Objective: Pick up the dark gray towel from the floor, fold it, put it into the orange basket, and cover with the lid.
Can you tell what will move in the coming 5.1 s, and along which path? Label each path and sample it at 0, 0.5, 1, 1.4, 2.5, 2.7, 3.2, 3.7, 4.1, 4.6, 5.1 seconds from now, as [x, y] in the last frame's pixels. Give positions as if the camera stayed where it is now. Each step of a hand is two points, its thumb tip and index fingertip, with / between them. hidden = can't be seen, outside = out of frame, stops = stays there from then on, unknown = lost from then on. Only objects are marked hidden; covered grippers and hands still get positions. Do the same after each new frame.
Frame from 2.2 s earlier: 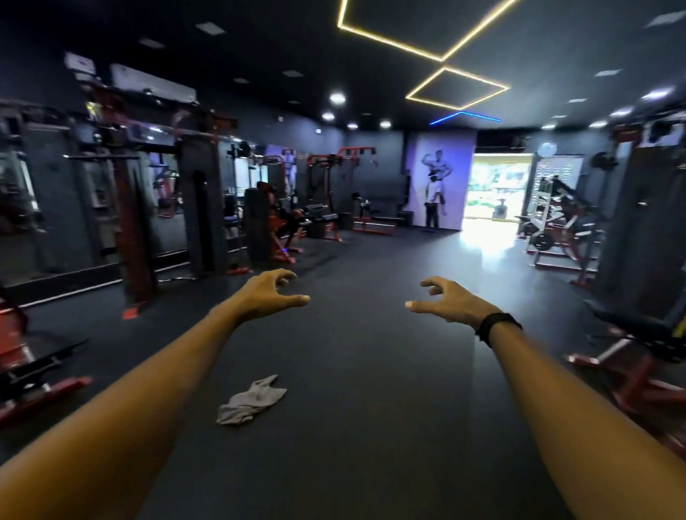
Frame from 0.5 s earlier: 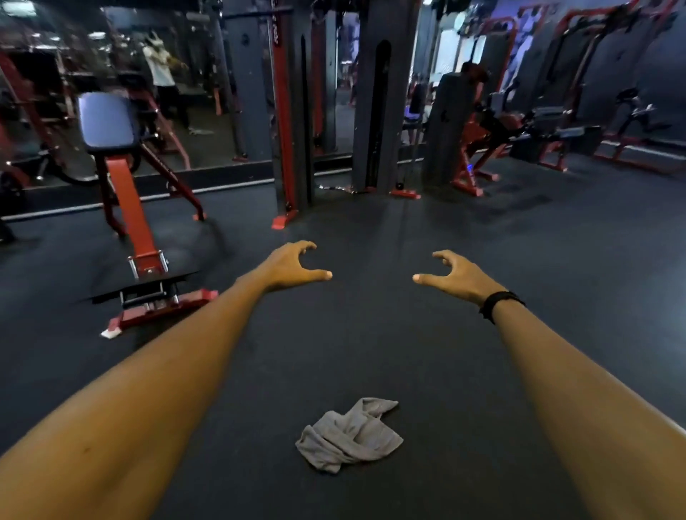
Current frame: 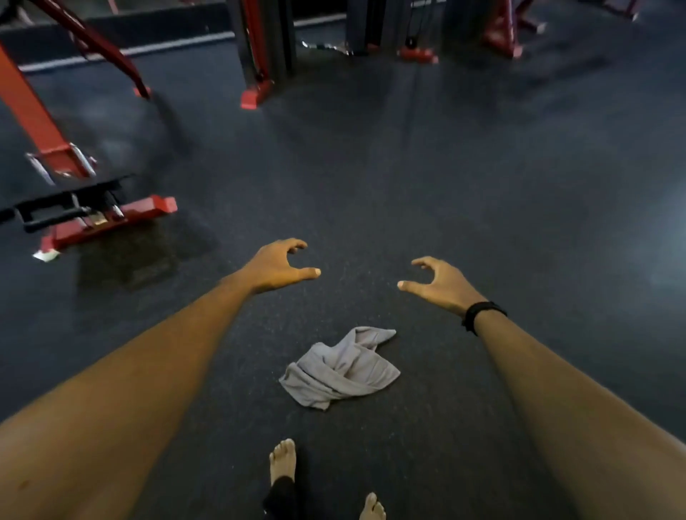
left hand: [320, 277]/[307, 251] [318, 348]/[315, 336] [315, 368]/[313, 356] [325, 330]/[321, 315] unknown
right hand: [393, 285]/[407, 268] [360, 361]/[366, 355] [337, 391]/[343, 384] [370, 330]/[367, 323] unknown

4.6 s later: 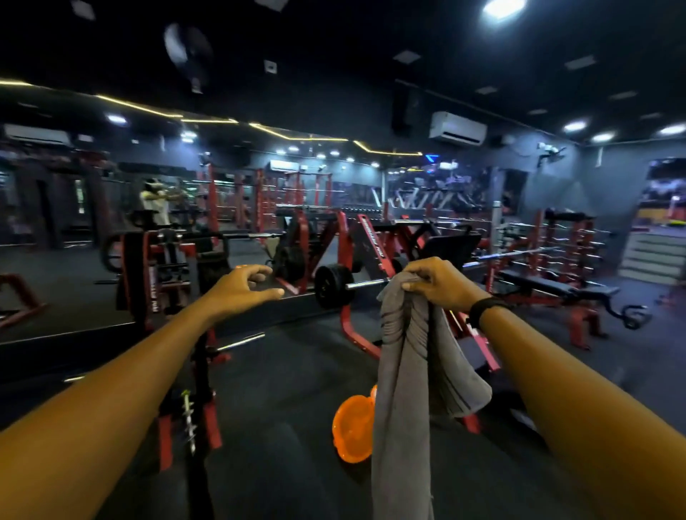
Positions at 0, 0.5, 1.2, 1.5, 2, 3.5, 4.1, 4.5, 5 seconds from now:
dark gray towel: [413, 386] [442, 345] [426, 280] [413, 260] [398, 260] [395, 263] [390, 257] [394, 264] [396, 263]
left hand: [292, 292]/[279, 275] [362, 273]/[352, 262] [401, 254]/[395, 243] [393, 229]/[394, 233] [369, 213]/[369, 221] [388, 229]/[390, 229] [369, 261]/[362, 264] [382, 237]/[382, 238] [395, 236]/[389, 235]
right hand: [405, 286]/[404, 285] [438, 275]/[435, 275] [420, 240]/[417, 241] [416, 232]/[419, 232] [418, 252]/[423, 250] [387, 228]/[385, 226] [399, 210]/[396, 206] [390, 232]/[388, 229] [388, 237]/[386, 240]

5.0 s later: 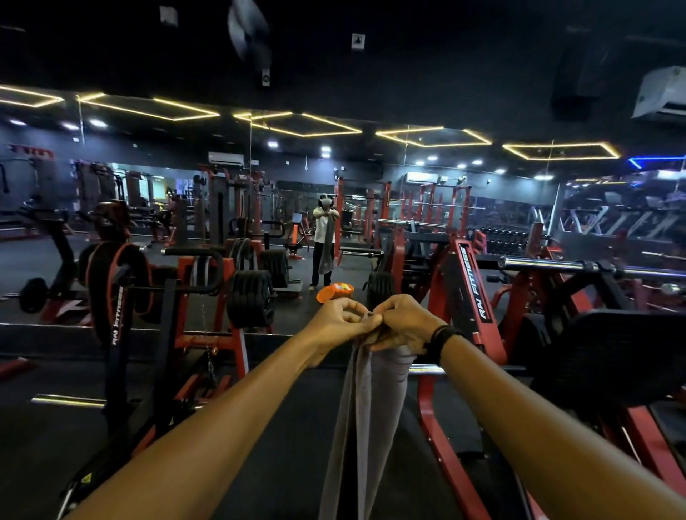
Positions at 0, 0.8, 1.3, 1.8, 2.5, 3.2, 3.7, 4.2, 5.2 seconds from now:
dark gray towel: [368, 418] [354, 391] [334, 389] [348, 400] [358, 379] [337, 397] [303, 398] [309, 379] [340, 363]
left hand: [382, 327]/[372, 316] [326, 288]/[329, 285] [311, 275]/[315, 275] [298, 307]/[295, 310] [330, 324]/[332, 329] [304, 311]/[305, 313] [280, 287]/[276, 286] [281, 270]/[279, 262] [313, 303]/[310, 304]
right hand: [373, 319]/[367, 327] [409, 348]/[428, 349] [400, 339]/[414, 338] [401, 315]/[411, 306] [417, 312]/[409, 311] [381, 334]/[374, 334] [373, 297]/[367, 297] [380, 288]/[375, 279] [389, 309]/[388, 316]

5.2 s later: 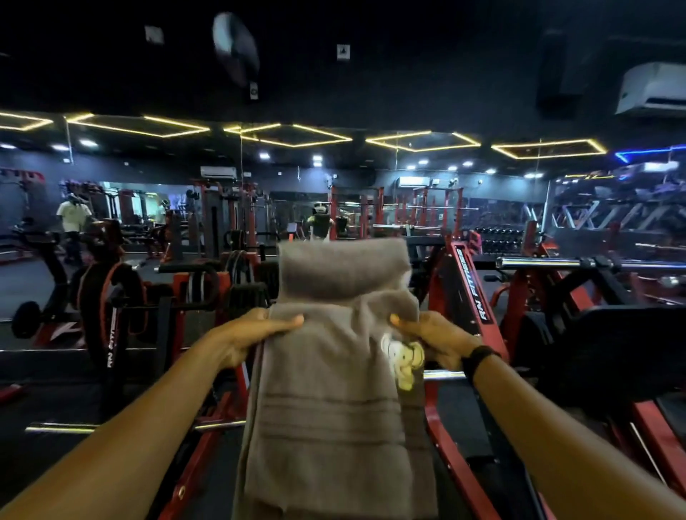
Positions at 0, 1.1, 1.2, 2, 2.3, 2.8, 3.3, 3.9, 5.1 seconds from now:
dark gray towel: [341, 381] [342, 360] [355, 370] [358, 361] [369, 352] [440, 389] [467, 510] outside outside
left hand: [310, 320]/[306, 321] [310, 327]/[308, 327] [320, 350]/[323, 343] [319, 356]/[311, 343] [328, 348]/[314, 336] [343, 366]/[332, 359] [374, 460]/[367, 457] outside outside
right hand: [388, 322]/[387, 328] [388, 326]/[385, 322] [394, 323]/[388, 326] [407, 359]/[408, 349] [415, 333]/[420, 322] [442, 356]/[445, 340] [457, 471]/[470, 457] outside outside

